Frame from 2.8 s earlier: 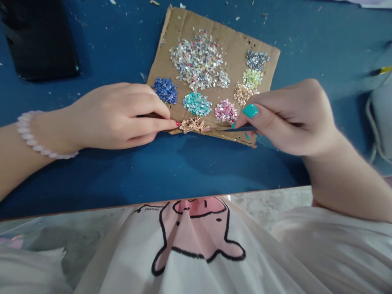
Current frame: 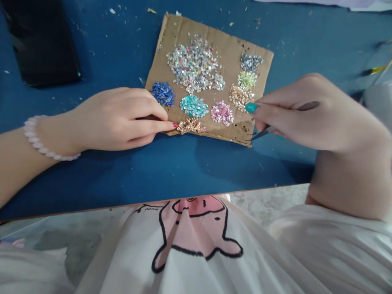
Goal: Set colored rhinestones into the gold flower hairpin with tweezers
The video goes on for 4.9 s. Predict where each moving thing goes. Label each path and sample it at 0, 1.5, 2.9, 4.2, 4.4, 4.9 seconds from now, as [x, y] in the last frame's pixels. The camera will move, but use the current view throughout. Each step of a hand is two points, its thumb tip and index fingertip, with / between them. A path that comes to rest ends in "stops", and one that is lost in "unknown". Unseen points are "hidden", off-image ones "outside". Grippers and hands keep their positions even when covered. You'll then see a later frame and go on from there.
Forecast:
metal tweezers: [273, 126] [239, 154] [242, 127] [229, 119] stops
gold flower hairpin: [190, 127] [184, 136] [185, 144] stops
cardboard tray with rhinestone piles: [209, 80] [205, 96] [192, 92] stops
left hand: [157, 134]/[170, 129] [161, 130]/[170, 132] [155, 137]/[174, 141] [159, 137]/[171, 144] [158, 138]/[173, 142] [156, 138]/[176, 140]
right hand: [237, 102]/[286, 123] [234, 153]/[230, 159] [215, 132]/[217, 128] [201, 125]/[201, 129] stops

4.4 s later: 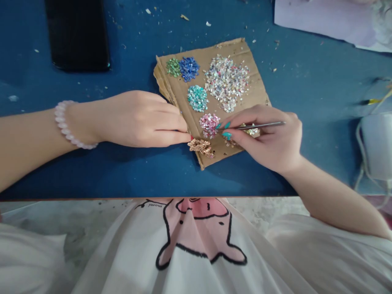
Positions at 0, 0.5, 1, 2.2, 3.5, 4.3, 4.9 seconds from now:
metal tweezers: [250, 127] [250, 126] [255, 127] [264, 140] [261, 143] stops
left hand: [180, 136]/[187, 142] [178, 136]/[190, 140] [173, 134]/[191, 141] [170, 132]/[192, 142] [173, 132]/[194, 138] [174, 132]/[192, 137] [180, 133]/[189, 137]
right hand: [221, 129]/[220, 133] [221, 127]/[222, 133] [224, 128]/[227, 132] [236, 144]/[237, 149] [231, 146]/[235, 150] stops

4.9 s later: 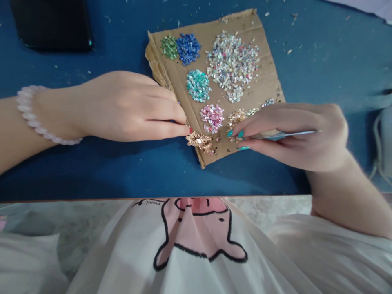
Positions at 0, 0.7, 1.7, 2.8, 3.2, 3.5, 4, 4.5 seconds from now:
left hand: [177, 126]/[188, 131] [171, 126]/[189, 134] [166, 125]/[193, 131] [165, 126]/[197, 128] [168, 125]/[193, 132] [171, 132]/[191, 129] [176, 130]/[189, 130] [170, 124]/[190, 127]
right hand: [236, 141]/[238, 145] [235, 143]/[240, 145] [235, 143]/[233, 148] [240, 142]/[237, 150] [239, 143]/[235, 150] [238, 145]/[235, 153] [238, 144]/[240, 150] [238, 143]/[242, 149]

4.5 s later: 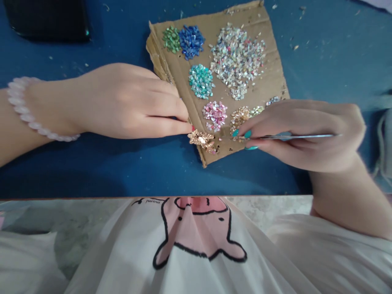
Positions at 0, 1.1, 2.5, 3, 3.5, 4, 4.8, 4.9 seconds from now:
metal tweezers: [281, 137] [279, 138] [277, 137] [276, 137] [276, 139] [279, 139] [273, 143] [272, 145]
left hand: [172, 121]/[191, 125] [171, 120]/[191, 130] [165, 115]/[195, 134] [165, 115]/[196, 132] [164, 118]/[191, 133] [161, 119]/[189, 129] [164, 120]/[186, 126] [164, 120]/[186, 125]
right hand: [242, 142]/[245, 148] [238, 145]/[240, 148] [238, 144]/[239, 150] [237, 143]/[239, 145] [233, 144]/[240, 148] [235, 141]/[241, 148] [232, 146]/[233, 153] [233, 148]/[233, 154]

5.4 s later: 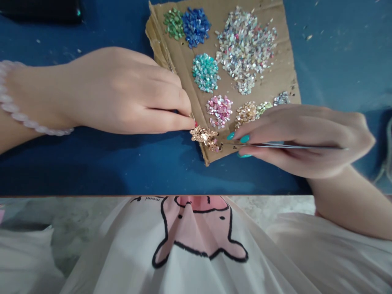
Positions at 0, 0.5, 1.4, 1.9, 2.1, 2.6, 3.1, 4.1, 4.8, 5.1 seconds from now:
metal tweezers: [282, 145] [286, 144] [286, 144] [285, 144] [285, 144] [285, 144] [281, 145] [280, 146] [288, 135] [280, 141]
left hand: [167, 111]/[193, 114] [167, 113]/[191, 113] [174, 117]/[191, 114] [170, 115]/[194, 115] [174, 114]/[191, 112] [172, 118]/[192, 113] [166, 114]/[190, 113] [171, 112]/[196, 114] stops
right hand: [236, 148]/[234, 153] [235, 147]/[241, 153] [234, 143]/[238, 153] [233, 145]/[239, 155] [232, 144]/[240, 153] [233, 141]/[240, 151] [238, 146]/[237, 152] [238, 145]/[235, 153] [241, 132]/[245, 146] [241, 137]/[241, 147]

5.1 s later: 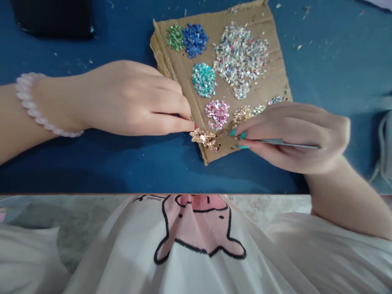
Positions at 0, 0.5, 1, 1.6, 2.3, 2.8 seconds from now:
metal tweezers: [272, 141] [273, 134] [279, 121] [272, 117] [270, 115] [269, 115]
left hand: [171, 115]/[193, 121] [173, 117]/[194, 125] [172, 118]/[191, 128] [178, 124]/[186, 127] [177, 121]/[190, 132] [180, 124]/[189, 125]
right hand: [237, 138]/[237, 147] [239, 129]/[240, 139] [247, 117]/[245, 124] [242, 114]/[241, 121] stops

